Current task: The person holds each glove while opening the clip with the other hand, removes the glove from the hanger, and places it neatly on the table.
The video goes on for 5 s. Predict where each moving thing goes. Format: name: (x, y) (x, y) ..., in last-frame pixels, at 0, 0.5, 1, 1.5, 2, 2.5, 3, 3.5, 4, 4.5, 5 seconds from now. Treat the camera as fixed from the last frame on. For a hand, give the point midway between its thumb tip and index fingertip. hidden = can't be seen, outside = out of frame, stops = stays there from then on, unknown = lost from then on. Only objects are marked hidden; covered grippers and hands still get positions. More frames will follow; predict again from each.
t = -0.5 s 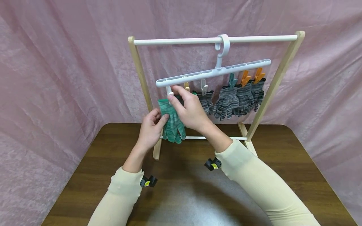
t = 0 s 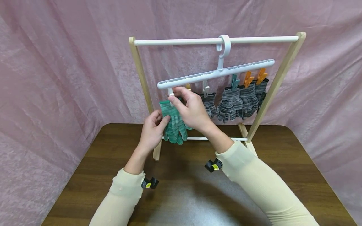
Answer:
green knit glove: (174, 122) (173, 123) (169, 127) (158, 132) (140, 130) (129, 131) (122, 135) (119, 137) (121, 141) (131, 145) (131, 151)
left hand: (169, 115) (169, 117) (165, 122) (151, 123) (134, 120) (125, 121) (120, 123) (115, 126) (116, 132) (128, 137) (123, 142)
right hand: (167, 94) (167, 94) (167, 94) (167, 94) (167, 95) (167, 95) (168, 96) (168, 96) (168, 96) (171, 98) (175, 104)

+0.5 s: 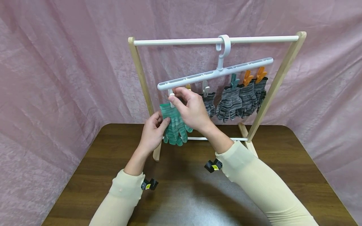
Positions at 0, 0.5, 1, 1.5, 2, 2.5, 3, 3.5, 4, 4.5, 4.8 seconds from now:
green knit glove: (174, 124) (171, 129) (160, 134) (141, 133) (130, 134) (123, 137) (119, 140) (122, 144) (132, 148) (133, 154) (139, 159)
left hand: (169, 118) (166, 124) (151, 124) (133, 122) (124, 123) (119, 125) (114, 128) (115, 134) (127, 139) (122, 144) (125, 151)
right hand: (168, 95) (168, 95) (167, 96) (167, 96) (167, 96) (168, 97) (168, 97) (168, 97) (171, 99) (175, 105) (186, 110)

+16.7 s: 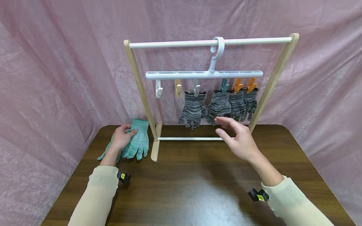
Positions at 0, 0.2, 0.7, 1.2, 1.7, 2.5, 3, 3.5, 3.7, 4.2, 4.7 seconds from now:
left hand: (134, 128) (136, 129) (137, 132) (138, 134) (136, 133) (134, 130) (136, 124) (147, 119) (155, 118) (172, 112) (185, 104)
right hand: (214, 125) (216, 126) (218, 129) (219, 130) (218, 129) (216, 119) (214, 110) (209, 101) (206, 98) (201, 93) (197, 89)

